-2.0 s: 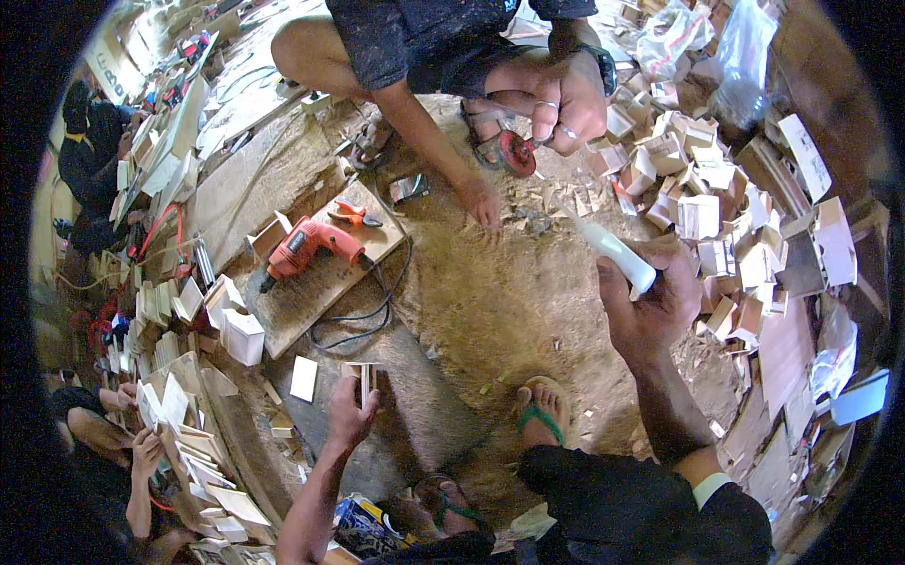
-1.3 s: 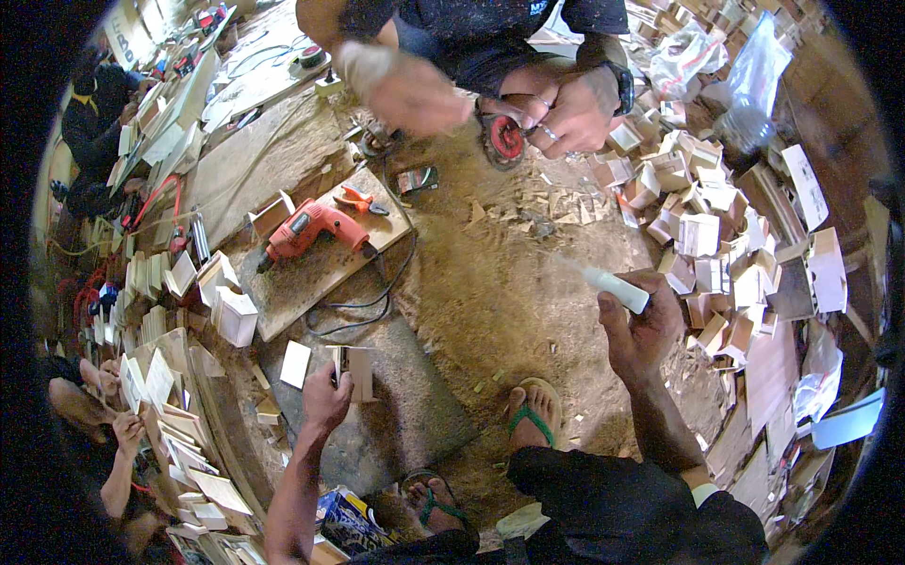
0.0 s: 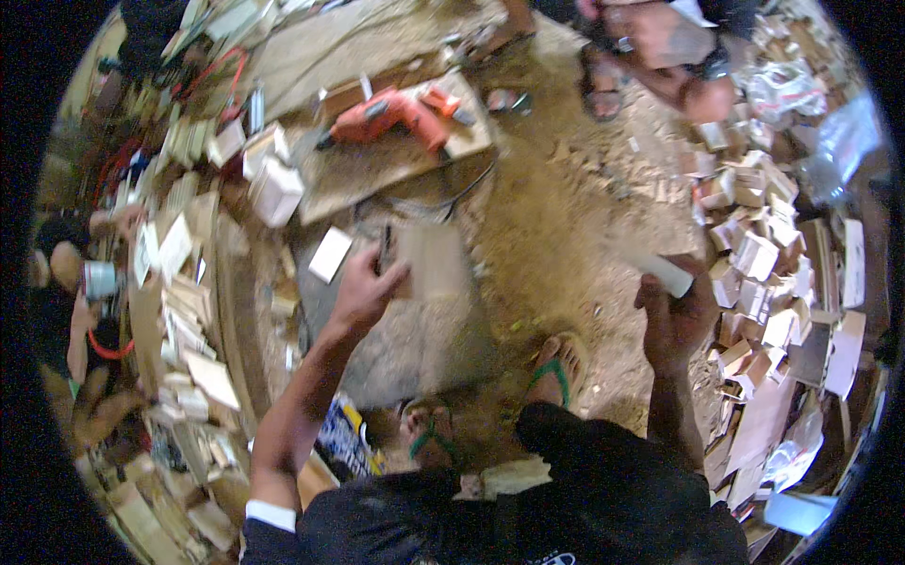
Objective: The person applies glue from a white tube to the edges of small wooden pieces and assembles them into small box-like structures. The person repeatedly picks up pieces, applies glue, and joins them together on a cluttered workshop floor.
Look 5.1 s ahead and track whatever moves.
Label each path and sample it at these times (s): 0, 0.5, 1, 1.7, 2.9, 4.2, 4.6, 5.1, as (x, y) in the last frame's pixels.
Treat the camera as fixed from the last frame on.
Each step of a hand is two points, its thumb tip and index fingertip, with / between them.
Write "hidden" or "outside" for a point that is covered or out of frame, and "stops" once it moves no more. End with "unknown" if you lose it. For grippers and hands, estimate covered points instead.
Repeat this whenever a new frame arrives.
white glue bottle with long nozzle: (660, 271) (596, 276) (571, 277) (569, 277) (560, 309) (623, 406) (611, 377) (642, 320)
small wooden box with black print: (421, 260) (453, 252) (472, 267) (474, 270) (447, 236) (562, 252) hidden hidden
left hand: (407, 264)/(403, 257) (447, 268)/(436, 236) (465, 283)/(451, 250) (467, 287)/(454, 252) (439, 265)/(428, 226) (535, 258)/(538, 206) (489, 237)/(492, 208) (308, 215)/(301, 207)
right hand: (641, 276)/(655, 266) (583, 284)/(601, 265) (566, 281)/(582, 260) (574, 279)/(582, 258) (560, 316)/(565, 291) (632, 398)/(643, 368) (612, 391)/(631, 357) (640, 330)/(658, 312)

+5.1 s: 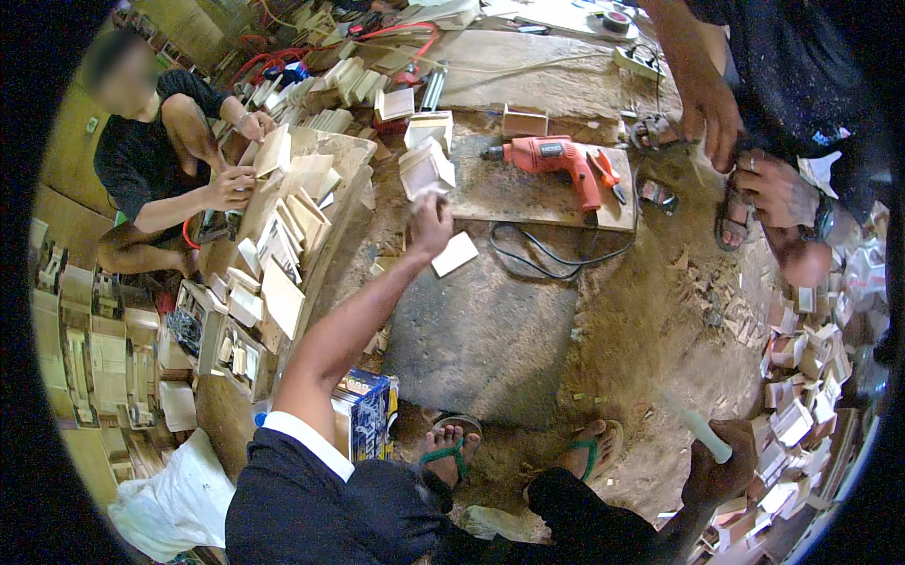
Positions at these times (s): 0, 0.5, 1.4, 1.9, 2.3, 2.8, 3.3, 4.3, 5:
white glue bottle with long nozzle: (701, 431) (678, 425) (686, 423) (665, 397) (655, 395) (660, 393) (652, 396) (647, 397) (607, 412)
small wooden box with brown strip: (426, 171) (430, 175) (454, 220) (553, 326) (556, 333) (554, 336) (556, 340) (556, 342) (538, 298)
left hand: (448, 209)/(444, 198) (433, 175)/(427, 149) (460, 210)/(450, 198) (544, 308)/(544, 295) (548, 315)/(546, 297) (545, 315)/(547, 298) (548, 323)/(546, 303) (556, 331)/(555, 306) (536, 284)/(533, 264)
right hand: (697, 438)/(715, 430) (660, 427)/(684, 421) (674, 424)/(693, 411) (653, 396)/(676, 389) (643, 394)/(670, 383) (648, 393)/(673, 381) (638, 397)/(665, 385) (642, 394)/(662, 382) (602, 412)/(619, 398)

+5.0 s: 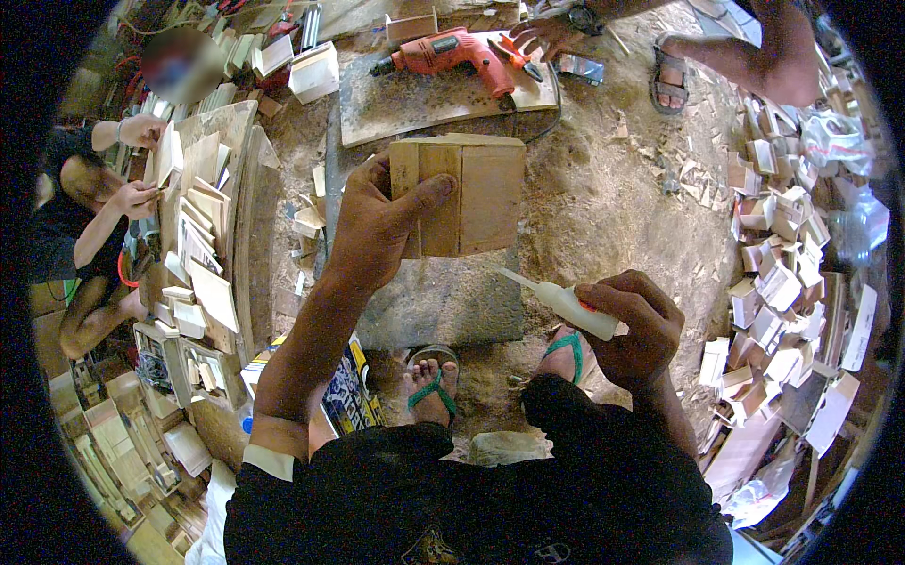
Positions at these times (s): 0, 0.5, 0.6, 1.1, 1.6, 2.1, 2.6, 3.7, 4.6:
white glue bottle with long nozzle: (575, 309) (571, 308) (571, 308) (590, 301) (576, 348) (589, 335) (603, 290) (626, 214) (560, 190)
small wooden box with brown strip: (458, 196) (464, 197) (464, 197) (465, 145) (849, 233) hidden hidden hidden hidden
small wooden box with lettering: (314, 72) (314, 72) (314, 72) (314, 72) (314, 72) (314, 72) (311, 74) (391, 168) (451, 181)
left hand: (446, 181)/(440, 160) (452, 180)/(448, 159) (454, 179)/(449, 159) (383, 138)/(375, 119) (595, 58)/(598, 40) (411, 119)/(415, 118) (325, 61)/(320, 50) (380, 148)/(383, 140) (455, 172)/(442, 148)
right hand: (570, 310)/(584, 290) (572, 308)/(578, 289) (572, 308)/(577, 288) (593, 312)/(608, 289) (572, 353)/(581, 332) (579, 344)/(593, 323) (591, 301)/(609, 281) (608, 224)/(633, 207) (565, 197)/(572, 168)

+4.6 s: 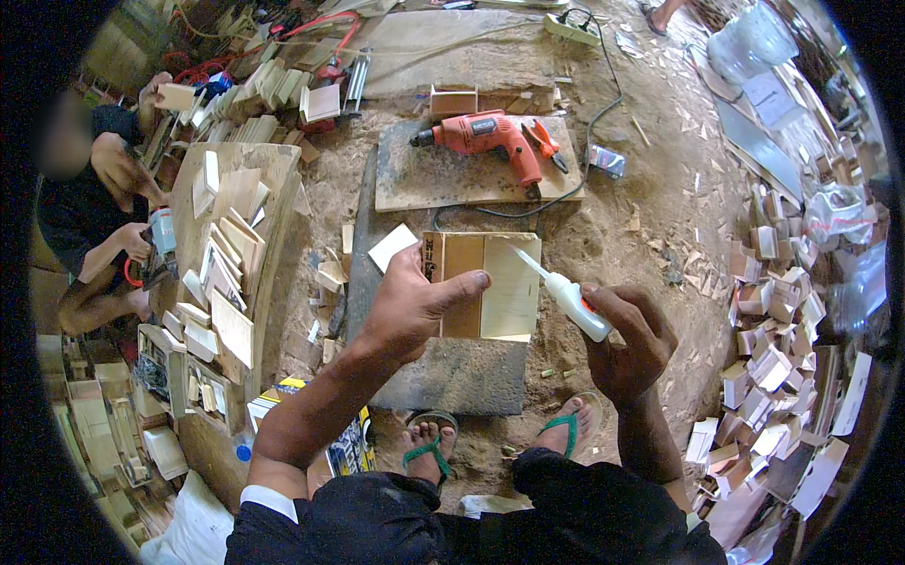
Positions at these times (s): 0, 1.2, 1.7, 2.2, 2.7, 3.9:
white glue bottle with long nozzle: (575, 305) (568, 338) (565, 336) (590, 321) (527, 389) (555, 377)
small wooden box with lettering: (484, 285) (465, 242) (479, 243) (487, 232) (813, 317) hidden
left hand: (487, 277)/(477, 249) (471, 251)/(455, 210) (486, 260)/(465, 213) (445, 225)/(443, 205) (692, 248)/(703, 212) (451, 120)/(448, 97)
right hand: (579, 310)/(588, 288) (574, 340)/(573, 318) (574, 335)/(572, 316) (594, 334)/(605, 308) (518, 407)/(522, 387) (561, 386)/(555, 366)

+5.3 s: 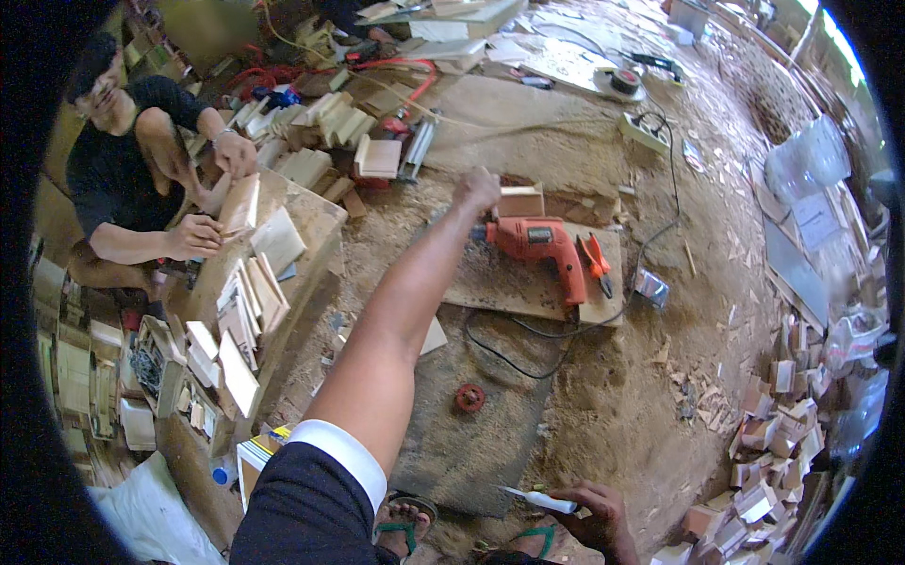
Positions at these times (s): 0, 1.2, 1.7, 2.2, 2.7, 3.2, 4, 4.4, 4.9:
white glue bottle with long nozzle: (549, 501) (608, 508) (607, 506) (611, 512) (601, 507) (607, 518) (578, 527) (592, 525) (585, 516)
small pale wooden box: (519, 202) (401, 373) (411, 392) (507, 479) (523, 482) (517, 467) (524, 452) (519, 457) (519, 450)
left hand: (493, 181)/(484, 176) (379, 360)/(368, 360) (414, 360)/(406, 351) (508, 467)/(498, 436) (527, 479)/(517, 443) (521, 466)/(511, 426) (526, 473)/(515, 416) (525, 457)/(510, 417) (512, 437)/(502, 411)
right hand: (549, 510)/(553, 495) (596, 513)/(613, 504) (597, 512)/(611, 502) (603, 511)/(622, 501) (609, 509)/(616, 499) (602, 519)/(614, 509) (589, 523)/(587, 515) (588, 524)/(600, 514) (573, 518)/(597, 514)

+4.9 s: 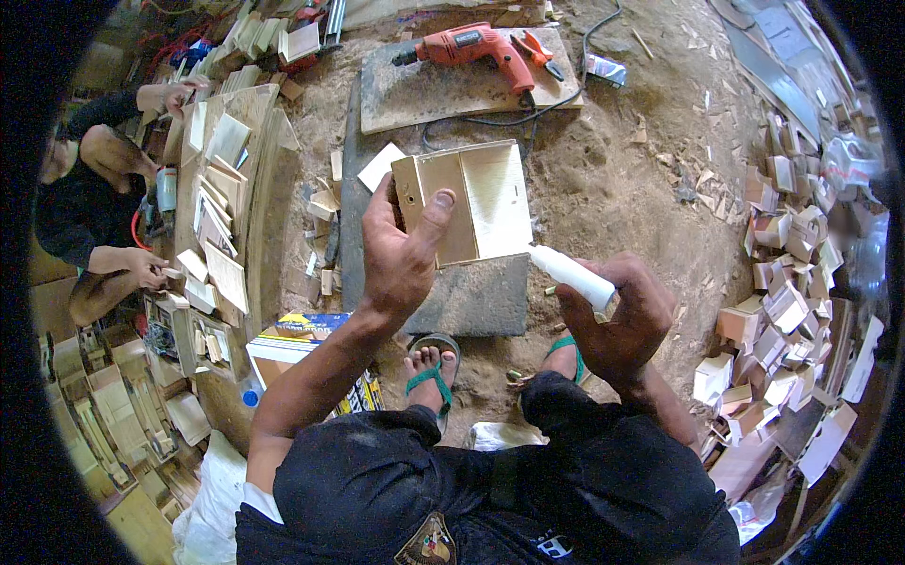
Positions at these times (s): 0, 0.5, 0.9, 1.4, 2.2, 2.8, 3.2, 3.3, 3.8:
white glue bottle with long nozzle: (571, 277) (577, 277) (586, 340) (577, 340) (574, 325) (584, 301) (852, 401) hidden outside
small pale wooden box: (464, 205) (467, 201) (521, 199) (879, 350) hidden hidden hidden hidden hidden
red round sanding disc attachment: (445, 207) (445, 207) (445, 207) (445, 207) (432, 205) (404, 163) (192, 192) (148, 291) (226, 353)
left hand: (448, 190)/(438, 175) (443, 194)/(422, 174) (408, 160)/(410, 133) (799, 208)/(802, 190) (431, 214)/(419, 202) (388, 150)/(385, 146) (103, 137)/(125, 136) (52, 229)/(79, 213) (138, 324)/(153, 307)
right hand: (559, 283)/(585, 273) (566, 281)/(588, 267) (579, 356)/(599, 337) (571, 366)/(586, 336) (575, 334)/(584, 322) (588, 312)/(600, 300) (832, 425)/(849, 398) unknown

